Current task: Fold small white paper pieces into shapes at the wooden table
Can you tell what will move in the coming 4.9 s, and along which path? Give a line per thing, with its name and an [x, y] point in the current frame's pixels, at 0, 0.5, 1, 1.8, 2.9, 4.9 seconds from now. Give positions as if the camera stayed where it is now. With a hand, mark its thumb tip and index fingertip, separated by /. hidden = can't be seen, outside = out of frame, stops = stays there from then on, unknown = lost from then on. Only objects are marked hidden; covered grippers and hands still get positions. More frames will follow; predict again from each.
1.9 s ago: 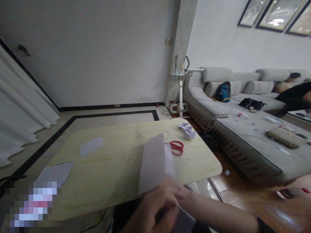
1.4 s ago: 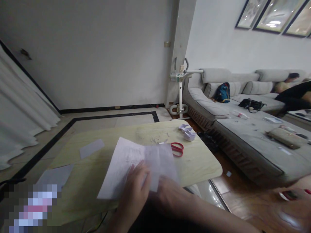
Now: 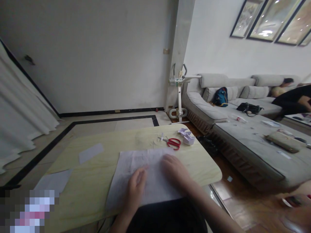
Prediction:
right hand: [165, 167]/[162, 166] [162, 170]/[156, 167] [161, 171]/[157, 167] [160, 174]/[158, 159] [159, 152]/[157, 146] unknown

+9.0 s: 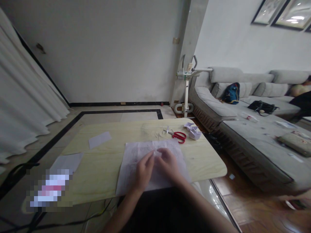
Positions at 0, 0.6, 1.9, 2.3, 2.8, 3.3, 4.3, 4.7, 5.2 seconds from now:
left hand: [153, 157]/[155, 152] [157, 158]/[158, 151] [156, 159]/[158, 156] [159, 160]/[158, 156] [157, 159]/[158, 158] [156, 158]/[158, 157] [156, 158]/[157, 157] [156, 159]/[157, 157] [158, 161]/[158, 156]
right hand: [157, 157]/[157, 152] [159, 155]/[157, 157] [158, 155]/[160, 160] stops

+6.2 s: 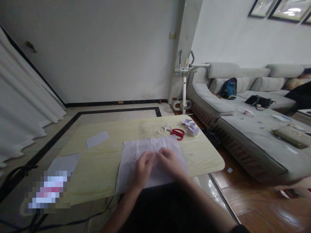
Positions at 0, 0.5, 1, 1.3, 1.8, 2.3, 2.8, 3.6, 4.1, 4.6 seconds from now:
left hand: [154, 155]/[155, 154] [153, 154]/[154, 158] [152, 155]/[153, 159] [151, 154]/[152, 159] [151, 154]/[152, 159] [153, 155]/[153, 160] [152, 156]/[152, 164] [153, 156]/[152, 153] [151, 156]/[152, 151] [151, 155]/[152, 153]
right hand: [157, 153]/[159, 159] [157, 153]/[160, 159] [156, 154]/[162, 160] [155, 155]/[159, 161] [156, 156]/[159, 161] [157, 155]/[160, 160] [157, 154]/[159, 160] [159, 151]/[163, 158] [152, 161]/[153, 158] [157, 155]/[157, 157]

